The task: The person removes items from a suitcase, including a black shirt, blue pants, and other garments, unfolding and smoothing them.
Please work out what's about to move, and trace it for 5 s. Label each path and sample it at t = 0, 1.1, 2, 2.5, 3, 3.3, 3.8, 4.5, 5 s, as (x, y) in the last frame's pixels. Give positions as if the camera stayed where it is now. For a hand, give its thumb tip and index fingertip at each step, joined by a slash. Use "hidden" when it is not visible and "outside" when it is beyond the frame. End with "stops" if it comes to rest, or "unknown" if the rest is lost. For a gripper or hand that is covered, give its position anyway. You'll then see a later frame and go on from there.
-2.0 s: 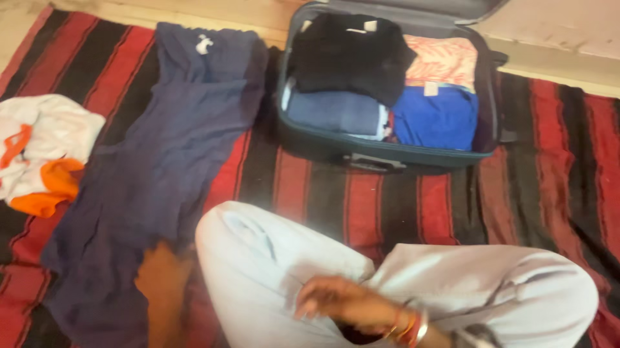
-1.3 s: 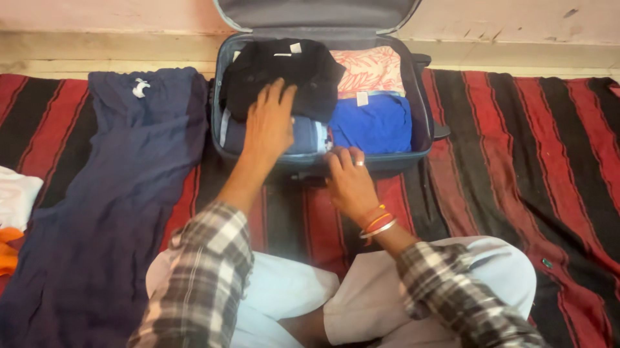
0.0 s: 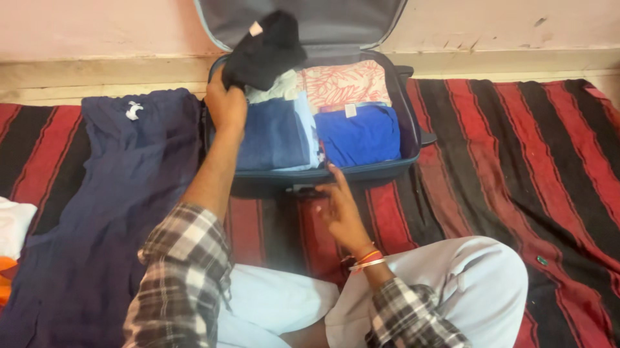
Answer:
black collared shirt: (265, 52) (326, 167) (315, 183) (313, 184) (315, 185) (313, 185) (309, 188) (317, 234) (320, 239)
left hand: (234, 85)/(232, 62) (262, 204)/(269, 196) (253, 204)/(298, 205) (256, 204)/(292, 197) (261, 204)/(293, 198) (260, 205)/(293, 199) (259, 205)/(293, 201) (259, 204)/(295, 204) (266, 207)/(286, 202)
right hand: (323, 210)/(319, 189) (368, 170)/(364, 154) (357, 176)/(370, 142) (358, 175)/(364, 149) (359, 173)/(369, 152) (365, 168)/(371, 158) (354, 186)/(353, 169) (367, 324)/(343, 326) (363, 333)/(330, 312)

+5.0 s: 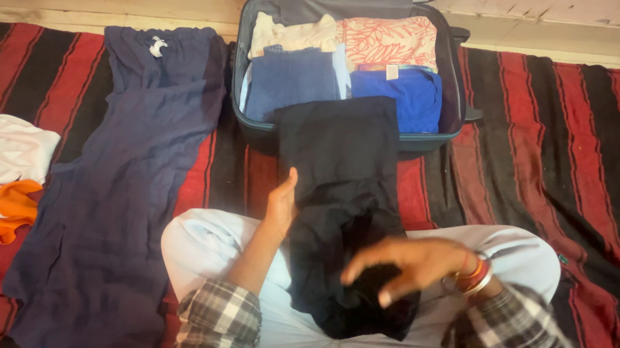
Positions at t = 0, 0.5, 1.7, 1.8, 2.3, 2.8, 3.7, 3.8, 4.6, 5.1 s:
black collared shirt: (344, 208) (344, 212) (352, 198) (351, 193) (354, 190) (350, 187) (349, 178) (349, 174) (345, 180) (345, 181)
left hand: (291, 169)/(311, 168) (298, 180)/(311, 180) (320, 207)/(321, 191) (320, 207)/(320, 190) (320, 204)/(319, 188) (317, 201)/(317, 185) (333, 189)/(304, 156) (336, 191)/(317, 163) (309, 176)/(306, 161) (309, 176)/(309, 164)
right hand: (383, 302)/(351, 278) (383, 191)/(358, 144) (399, 87)/(396, 80) (398, 80)/(399, 71) (402, 115)/(426, 90) (358, 191)/(363, 187) (343, 199)/(343, 175) (341, 203)/(339, 174) (339, 217)/(358, 185) (352, 219)/(356, 200)

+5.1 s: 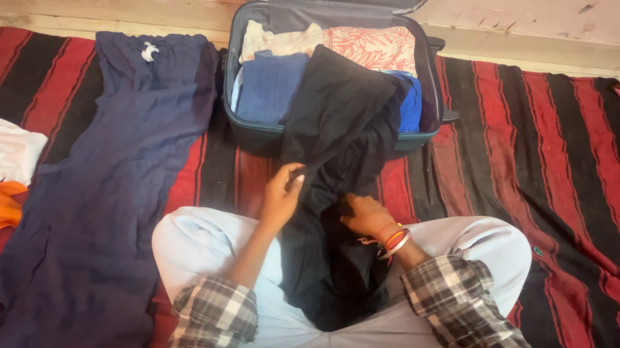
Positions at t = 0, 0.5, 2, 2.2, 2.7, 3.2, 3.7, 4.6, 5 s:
black collared shirt: (336, 182) (322, 188) (327, 190) (324, 189) (319, 189) (330, 190) (327, 192) (311, 183) (322, 190)
left hand: (301, 177)/(301, 165) (195, 164)/(197, 155) (275, 167)/(290, 150) (223, 156)/(232, 139) (186, 172)/(177, 156) (313, 169)/(324, 142) (304, 159)/(319, 141) (183, 93)/(172, 86) (214, 124)/(211, 110)
right hand: (343, 219)/(347, 201) (426, 204)/(428, 199) (375, 181)/(378, 170) (410, 171)/(411, 160) (447, 178)/(442, 170) (374, 172)/(367, 148) (367, 174)/(360, 155) (446, 160)/(451, 148) (490, 203)/(493, 182)

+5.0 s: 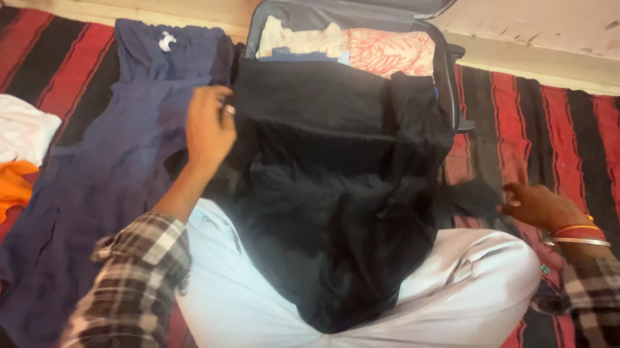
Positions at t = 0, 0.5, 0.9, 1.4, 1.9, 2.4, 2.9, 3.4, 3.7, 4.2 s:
black collared shirt: (329, 184) (332, 185) (333, 186) (340, 246) (360, 98) (355, 102) (349, 103) (345, 126) (346, 136) (345, 148)
left hand: (229, 110)/(227, 95) (265, 280)/(289, 249) (255, 246)/(259, 240) (211, 333)/(224, 337) outside (287, 173)/(262, 147) (278, 157)/(264, 145) (247, 220)/(272, 206) (230, 210)/(238, 198) (286, 153)/(251, 118)
right hand: (497, 208)/(502, 187) (425, 267)/(392, 231) (435, 237)/(416, 226) (472, 271)/(450, 256) (570, 40)/(592, 20) (394, 197)/(406, 185) (368, 180)/(379, 169) (383, 203)/(373, 197) (458, 276)/(428, 272) (439, 227)/(423, 208)

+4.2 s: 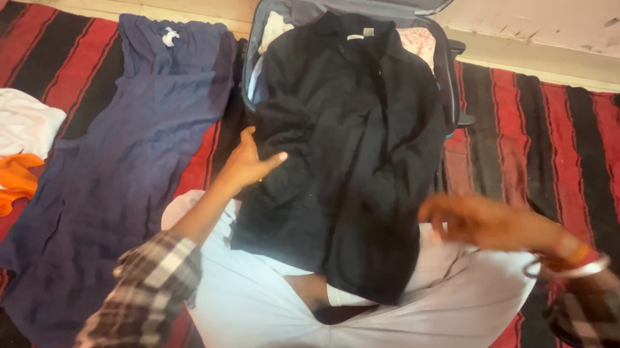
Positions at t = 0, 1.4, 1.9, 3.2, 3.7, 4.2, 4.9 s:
black collared shirt: (344, 155) (339, 165) (330, 164) (326, 174) (329, 168) (348, 258) (338, 118)
left hand: (285, 159)/(250, 124) (260, 268)/(275, 226) (190, 230)/(200, 220) (257, 91)/(235, 59) (258, 61)/(244, 50) (227, 294)/(240, 290) (264, 139)/(246, 99)
right hand: (438, 236)/(422, 216) (385, 295)/(368, 252) (406, 283)/(401, 263) (427, 130)/(443, 114) (443, 115)/(455, 109) (492, 238)/(471, 224) (434, 157)/(448, 142)

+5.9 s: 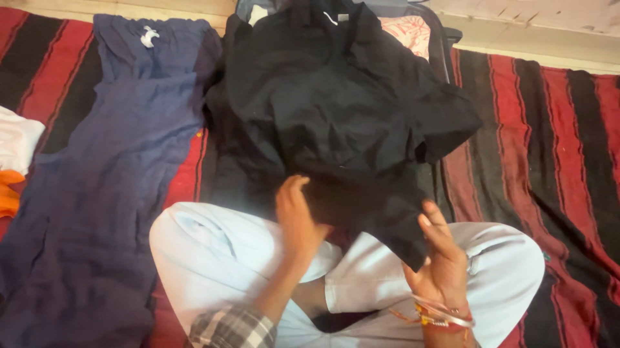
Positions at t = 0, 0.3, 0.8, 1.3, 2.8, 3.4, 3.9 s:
black collared shirt: (334, 126) (347, 128) (332, 156) (316, 132) (296, 260) (347, 106) (341, 111)
left hand: (325, 223)/(307, 179) (247, 180)/(246, 171) (195, 258)/(206, 256) (231, 127)/(230, 115) (157, 126)/(165, 103) (265, 186)/(246, 163) (278, 173)/(270, 161)
right hand: (427, 223)/(428, 204) (510, 211)/(518, 196) (497, 244)/(484, 230) (452, 135)/(452, 121) (517, 95)/(516, 84) (390, 201)/(399, 186) (389, 177)/(390, 175)

